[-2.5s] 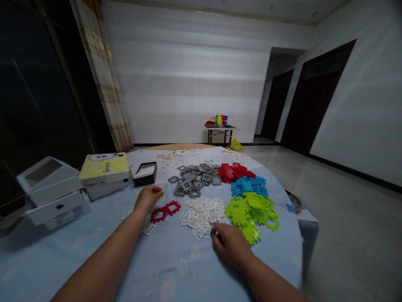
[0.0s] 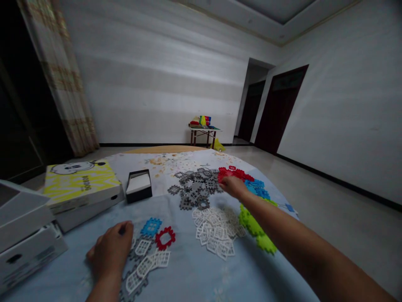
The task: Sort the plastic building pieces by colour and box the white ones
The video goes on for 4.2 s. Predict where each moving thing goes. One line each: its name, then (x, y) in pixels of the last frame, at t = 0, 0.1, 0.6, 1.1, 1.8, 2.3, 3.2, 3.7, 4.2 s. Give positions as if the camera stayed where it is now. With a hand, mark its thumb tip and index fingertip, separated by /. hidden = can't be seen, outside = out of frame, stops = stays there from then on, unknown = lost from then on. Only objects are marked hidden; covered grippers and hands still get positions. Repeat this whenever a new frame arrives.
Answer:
red gear piece: (165, 238) (165, 238) (165, 238) (166, 237) (227, 176) hidden hidden hidden hidden
blue gear piece: (151, 227) (151, 227) (151, 227) (151, 227) (151, 227) (151, 227) (158, 226) (231, 192) hidden
right hand: (221, 184)/(223, 186) (229, 175)/(230, 172) (202, 211)/(198, 212) (174, 247)/(170, 242) (230, 179)/(228, 179) (213, 202)/(208, 203) (165, 230)/(163, 228) (235, 187)/(232, 191) (248, 186)/(243, 182)

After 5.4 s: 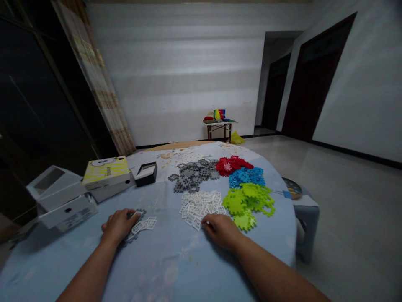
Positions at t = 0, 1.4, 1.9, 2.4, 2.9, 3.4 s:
left hand: (140, 212)/(135, 213) (132, 208)/(132, 209) (130, 210)/(131, 211) (139, 205)/(140, 204) (166, 190)/(169, 190) (117, 215)/(118, 211)
right hand: (207, 226)/(202, 226) (197, 203)/(203, 194) (212, 191)/(215, 186) (201, 198)/(204, 191) (211, 197)/(208, 195) (208, 201)/(206, 200)

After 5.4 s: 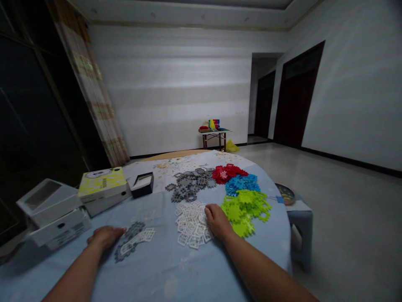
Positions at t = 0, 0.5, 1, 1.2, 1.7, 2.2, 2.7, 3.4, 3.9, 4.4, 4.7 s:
white square lattice piece: (126, 248) (126, 248) (126, 248) (126, 248) (126, 248) hidden hidden hidden hidden (142, 232) (166, 212)

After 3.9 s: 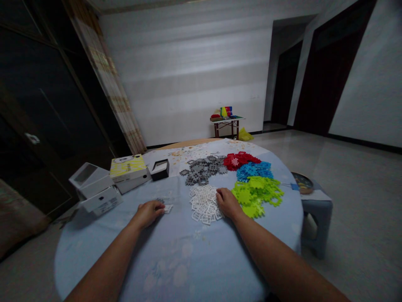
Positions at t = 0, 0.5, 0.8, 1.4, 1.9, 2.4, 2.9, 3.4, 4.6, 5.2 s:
white square lattice piece: hidden (162, 207) (180, 191) hidden hidden hidden hidden hidden hidden hidden
grey gear piece: hidden hidden hidden (150, 220) hidden hidden hidden hidden hidden (159, 208)
left hand: (163, 211)/(165, 209) (166, 201)/(164, 203) (180, 188)/(180, 188) (154, 206)/(149, 203) (168, 212)/(164, 203) (177, 215)/(175, 212) (177, 213)/(174, 214) (175, 211)/(174, 214) (175, 210)/(174, 212) (165, 206)/(159, 206)

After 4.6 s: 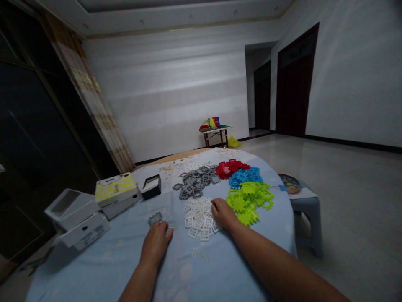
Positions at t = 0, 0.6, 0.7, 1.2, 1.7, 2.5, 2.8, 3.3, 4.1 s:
white square lattice piece: (167, 230) (167, 230) (167, 230) (167, 230) (167, 230) (167, 230) (167, 230) (168, 228) (187, 214)
grey gear piece: hidden (153, 230) (152, 233) (157, 224) (156, 220) hidden hidden hidden hidden
left hand: (171, 229)/(169, 231) (159, 226)/(153, 227) (162, 233)/(152, 229) (160, 231)/(158, 218) (156, 221)/(152, 222) (176, 190)/(174, 191) (159, 211)/(156, 211) (172, 228)/(169, 226) (185, 215)/(185, 210)

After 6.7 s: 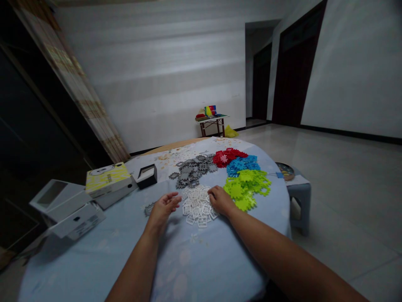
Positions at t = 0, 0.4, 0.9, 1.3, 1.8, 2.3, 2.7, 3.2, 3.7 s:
white square lattice piece: hidden hidden (163, 220) (162, 219) (152, 207) hidden hidden hidden hidden
grey gear piece: (150, 209) (150, 209) (150, 209) (150, 209) (151, 208) (152, 208) (152, 208) (155, 208) (156, 195)
left hand: (180, 197)/(178, 196) (174, 210)/(171, 207) (166, 225)/(163, 219) (167, 220)/(162, 221) (158, 207)/(156, 214) (162, 202)/(161, 199) (151, 211)/(149, 208) (154, 213)/(151, 211) (155, 201)/(153, 202)

